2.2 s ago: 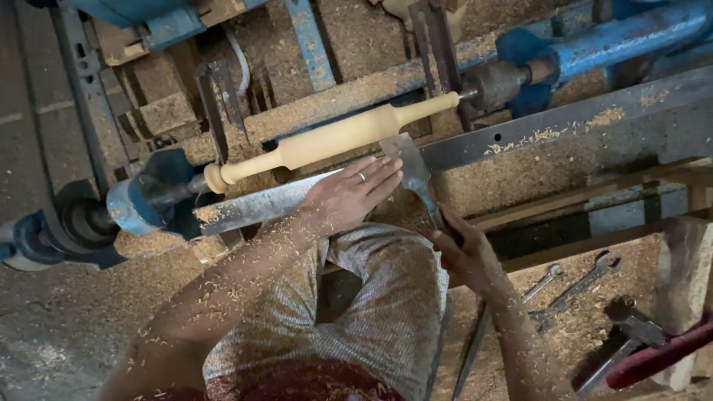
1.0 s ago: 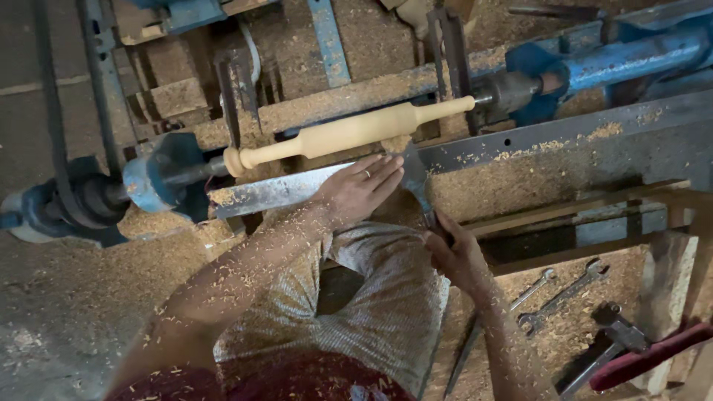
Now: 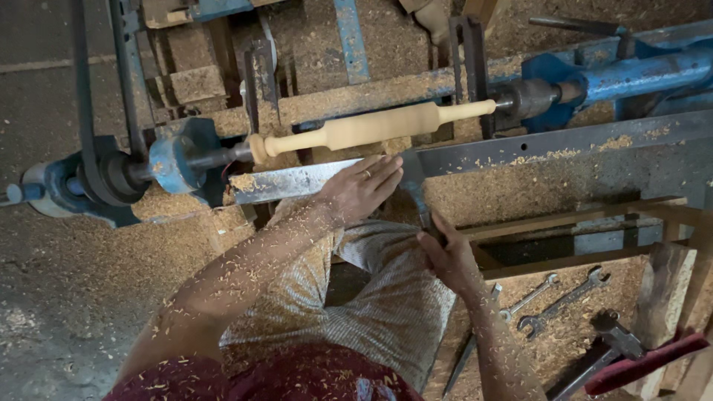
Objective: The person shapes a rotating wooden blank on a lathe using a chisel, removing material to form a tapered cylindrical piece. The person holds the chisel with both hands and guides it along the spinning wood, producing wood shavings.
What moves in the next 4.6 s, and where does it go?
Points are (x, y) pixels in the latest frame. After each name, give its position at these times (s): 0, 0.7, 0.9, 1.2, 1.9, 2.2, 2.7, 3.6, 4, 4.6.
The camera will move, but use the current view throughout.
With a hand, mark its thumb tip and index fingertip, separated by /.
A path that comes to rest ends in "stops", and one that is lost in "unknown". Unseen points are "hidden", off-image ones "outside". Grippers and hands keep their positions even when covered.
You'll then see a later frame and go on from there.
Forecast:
wide flat chisel with dark handle: (419, 202) (407, 205) (404, 205) (396, 205) (380, 210) (376, 211) (373, 212) (350, 225) (343, 242) (345, 223)
left hand: (379, 193)/(396, 170) (366, 192)/(384, 170) (362, 194)/(379, 172) (357, 197)/(372, 173) (343, 195)/(355, 173) (342, 193)/(352, 176) (338, 195)/(348, 175) (303, 217)/(318, 198) (281, 239)/(289, 224) (321, 202)/(340, 181)
right hand: (421, 234)/(423, 210) (408, 236)/(411, 208) (404, 237)/(410, 209) (397, 240)/(402, 221) (381, 243)/(391, 214) (375, 243)/(386, 213) (372, 243)/(384, 214) (359, 254)/(374, 220) (352, 274)/(351, 245) (336, 262)/(353, 238)

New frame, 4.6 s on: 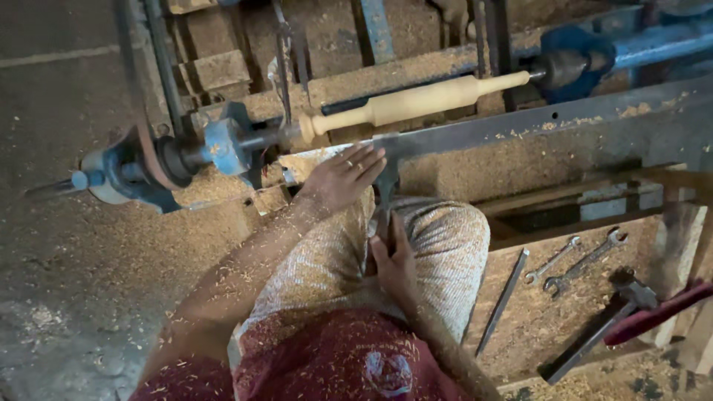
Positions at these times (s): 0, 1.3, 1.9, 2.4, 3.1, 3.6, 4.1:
wide flat chisel with dark handle: (384, 202) (393, 185) (401, 187) (406, 184) (414, 185) (418, 182) (424, 181)
left hand: (361, 182)/(380, 160) (379, 176)/(387, 153) (387, 181)/(394, 152) (395, 180)/(402, 150) (404, 176)/(409, 148) (407, 175)/(413, 148) (410, 172)/(417, 144)
right hand: (377, 241)/(390, 217) (387, 229)/(400, 204) (394, 227)/(407, 203) (404, 222)/(409, 200) (407, 226)/(423, 205) (411, 222)/(426, 201) (415, 218)/(430, 196)

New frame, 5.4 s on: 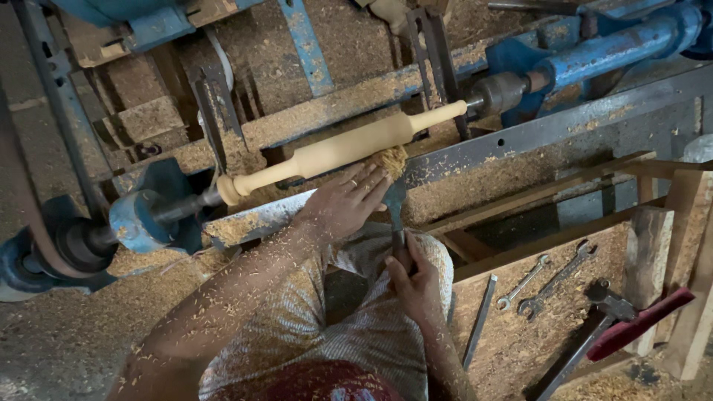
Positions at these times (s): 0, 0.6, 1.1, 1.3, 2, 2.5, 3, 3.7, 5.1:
wide flat chisel with dark handle: (397, 217) (401, 216) (410, 213) (414, 211) (453, 219) (448, 206) (446, 202) (441, 205) (424, 216)
left hand: (385, 212)/(386, 179) (390, 210)/(391, 176) (399, 208)/(398, 172) (403, 206)/(402, 171) (388, 214)/(414, 188) (393, 205)/(414, 178) (397, 200)/(416, 173) (402, 202)/(415, 174) (380, 210)/(393, 184)
right hand: (390, 260)/(405, 231) (395, 258)/(409, 230) (403, 255)/(417, 227) (408, 255)/(420, 228) (465, 241)/(437, 252) (460, 234)/(451, 215) (458, 233)/(451, 212) (453, 235)/(445, 217) (432, 245)/(426, 224)

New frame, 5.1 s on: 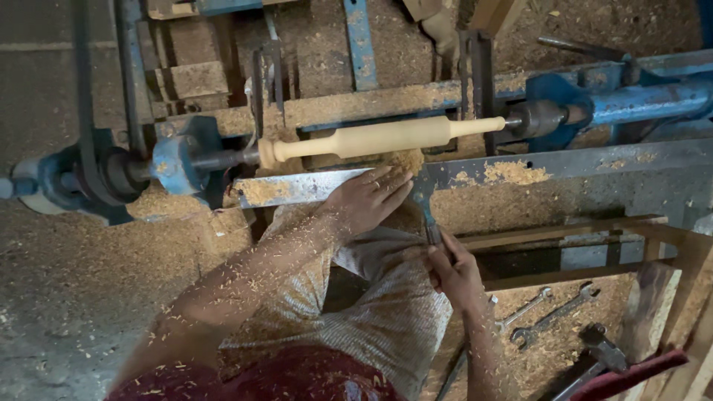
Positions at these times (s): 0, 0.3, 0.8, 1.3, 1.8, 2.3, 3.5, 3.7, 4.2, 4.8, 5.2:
wide flat chisel with dark handle: (429, 218) (420, 220) (404, 220) (392, 222) (384, 221) (381, 222) (352, 227) (362, 230) (396, 239) (362, 232) (350, 221)
left hand: (389, 204)/(406, 181) (383, 205)/(400, 183) (366, 206)/(383, 185) (357, 208)/(372, 186) (346, 204)/(364, 186) (339, 226)/(360, 185) (314, 208)/(320, 191) (277, 202)/(278, 193) (421, 111)/(407, 118) (385, 103)/(376, 98) (322, 202)/(339, 177)
right hand: (432, 249)/(429, 228) (422, 250)/(419, 231) (406, 253)/(407, 229) (393, 252)/(392, 237) (387, 253)/(387, 232) (382, 254)/(383, 233) (358, 261)/(366, 240) (364, 262)/(378, 236) (386, 268)/(394, 255) (353, 283)/(367, 251) (340, 270)/(361, 236)

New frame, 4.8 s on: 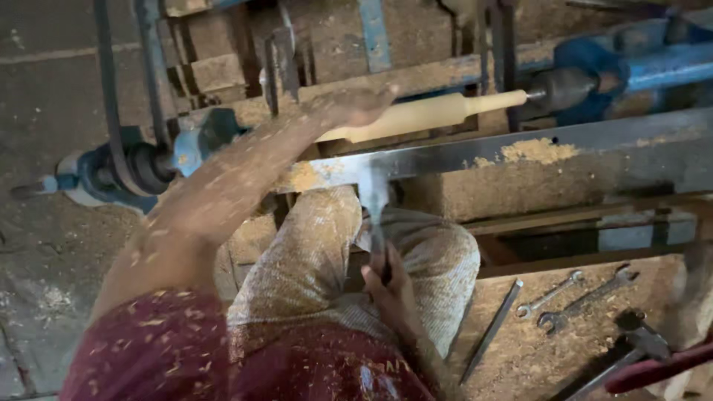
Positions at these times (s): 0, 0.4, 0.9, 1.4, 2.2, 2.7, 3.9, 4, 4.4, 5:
wide flat chisel with dark handle: (377, 219) (364, 208) (365, 210) (366, 209) (381, 203) (394, 201) (423, 199) (424, 198) (428, 198) (457, 203)
left hand: (397, 85)/(390, 80) (334, 191)/(349, 164) (341, 192)/(359, 172) (341, 194)/(359, 173) (364, 192)/(380, 166) (374, 193)/(391, 166) (408, 185)/(421, 158) (410, 185)/(422, 158) (415, 184)/(427, 158) (424, 128)/(429, 106)
right hand: (368, 271)/(382, 238) (355, 258)/(376, 224) (351, 256)/(373, 222) (352, 256)/(374, 225) (369, 251)/(388, 220) (381, 250)/(401, 220) (408, 242)/(429, 212) (409, 242)/(432, 212) (414, 242)/(434, 211) (461, 245)/(443, 225)

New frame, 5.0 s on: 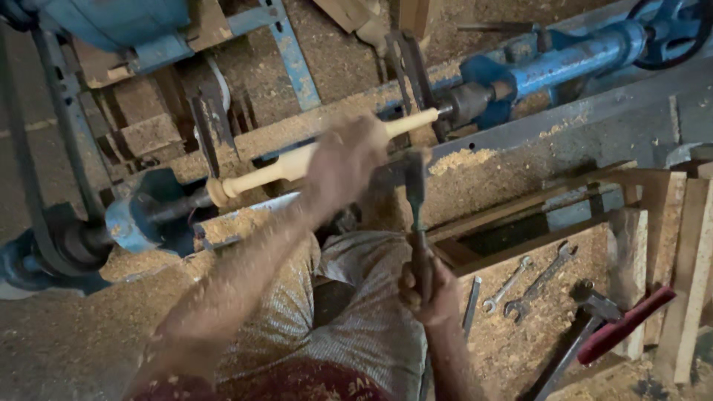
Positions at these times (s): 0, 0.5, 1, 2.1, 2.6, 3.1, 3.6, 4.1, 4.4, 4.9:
wide flat chisel with dark handle: (417, 218) (425, 205) (420, 205) (394, 216) (371, 225) (350, 232) (344, 233) (340, 226) (424, 246) (459, 315)
left hand: (374, 154)/(374, 134) (384, 104)/(369, 121) (381, 122)/(370, 143) (367, 205)/(365, 179) (343, 217)/(341, 190) (327, 224)/(325, 197) (321, 228)/(321, 199) (274, 195)/(281, 195) (332, 117)/(322, 121) (392, 91)/(382, 93)
right hand: (428, 257)/(408, 241) (441, 238)/(436, 215) (439, 234)/(429, 214) (408, 242)/(402, 219) (384, 253)/(382, 230) (360, 261)/(359, 237) (354, 264)/(350, 239) (362, 267)/(367, 239) (423, 275)/(425, 257) (447, 337)/(445, 338)

